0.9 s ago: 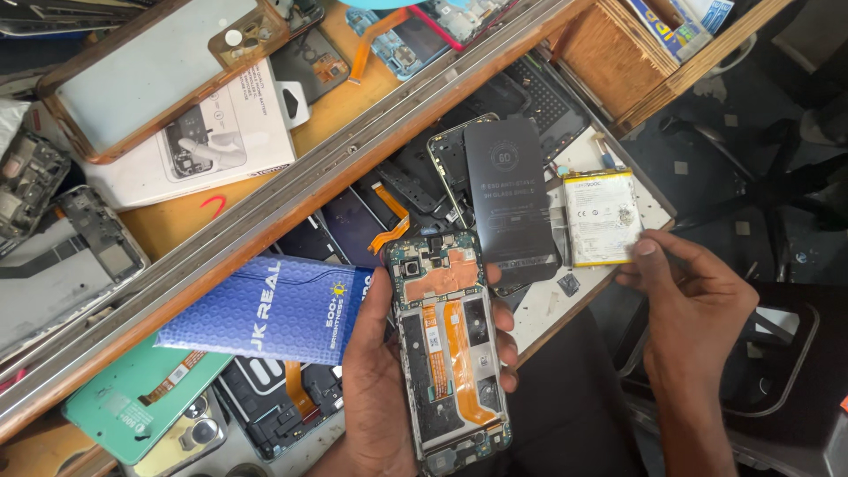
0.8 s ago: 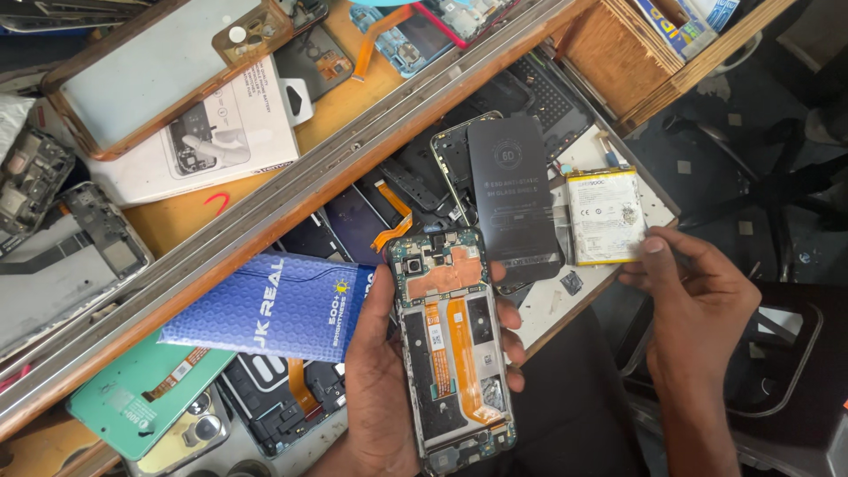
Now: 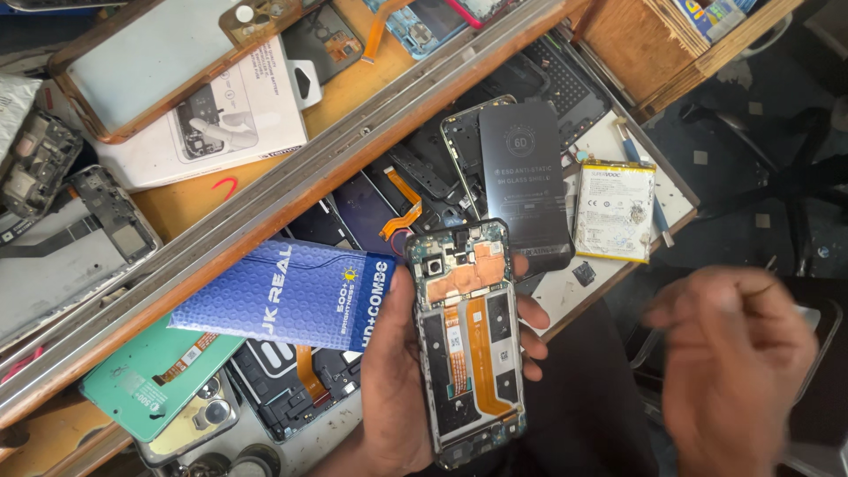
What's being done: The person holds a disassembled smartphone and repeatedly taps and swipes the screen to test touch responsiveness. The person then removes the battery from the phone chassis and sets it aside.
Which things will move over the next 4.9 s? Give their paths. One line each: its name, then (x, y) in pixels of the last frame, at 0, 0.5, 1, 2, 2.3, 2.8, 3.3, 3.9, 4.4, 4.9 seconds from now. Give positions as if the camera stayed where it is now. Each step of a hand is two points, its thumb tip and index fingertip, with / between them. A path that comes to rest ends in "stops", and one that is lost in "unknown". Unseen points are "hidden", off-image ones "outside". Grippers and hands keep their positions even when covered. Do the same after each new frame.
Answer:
opened smartphone chassis: (466, 342) (500, 370) (506, 374) (499, 369) (466, 342) (450, 322) (476, 346) (463, 340) (465, 342) (500, 328)
left hand: (393, 269)/(524, 264) (429, 307)/(551, 312) (435, 321)/(556, 317) (433, 305)/(558, 314) (398, 279)/(510, 270) (385, 282)/(463, 255) (438, 296)/(505, 275) (386, 268)/(503, 275) (403, 284)/(486, 271) (469, 305)/(499, 269)
right hand: (708, 288)/(684, 284) (835, 384)/(673, 412) outside/(658, 404) (819, 383)/(640, 408) (540, 372)/(557, 339) (442, 437)/(504, 320) (494, 359)/(511, 285) (525, 404)/(532, 388) (465, 434)/(514, 323) (503, 437)/(524, 322)

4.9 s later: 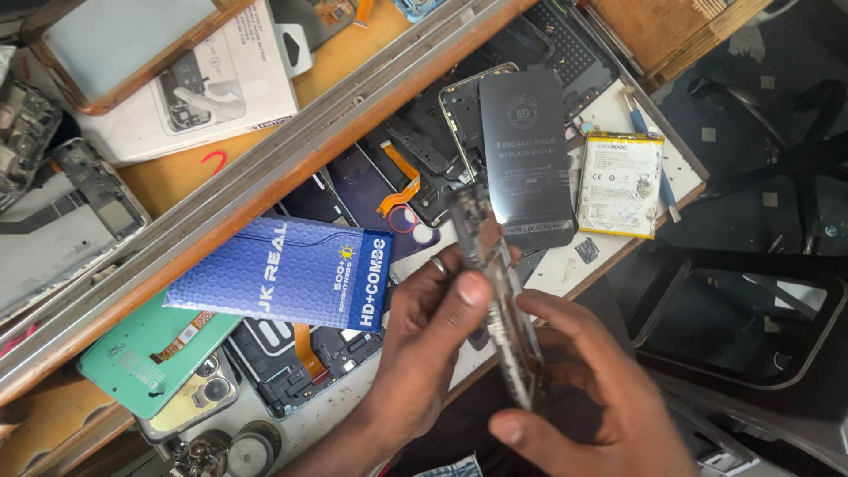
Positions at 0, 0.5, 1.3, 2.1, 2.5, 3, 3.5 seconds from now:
opened smartphone chassis: (501, 305) (527, 295) (577, 281) (605, 277) (610, 251) (604, 236) (612, 182)
teal-backed display panel with red tab: hidden hidden (516, 315) (510, 308) (517, 276) (500, 256) (475, 260)
left hand: (469, 281)/(501, 246) (532, 324)/(521, 245) (507, 332)/(521, 258) (483, 340)/(506, 242) (472, 283)/(494, 221) (471, 273)/(467, 220) (426, 254)/(433, 212)
right hand: (503, 413)/(526, 299) (555, 396)/(560, 301) (639, 376)/(600, 306) (693, 347)/(614, 281) (674, 320)/(627, 267) (639, 307)/(617, 255) (679, 216)/(608, 173)

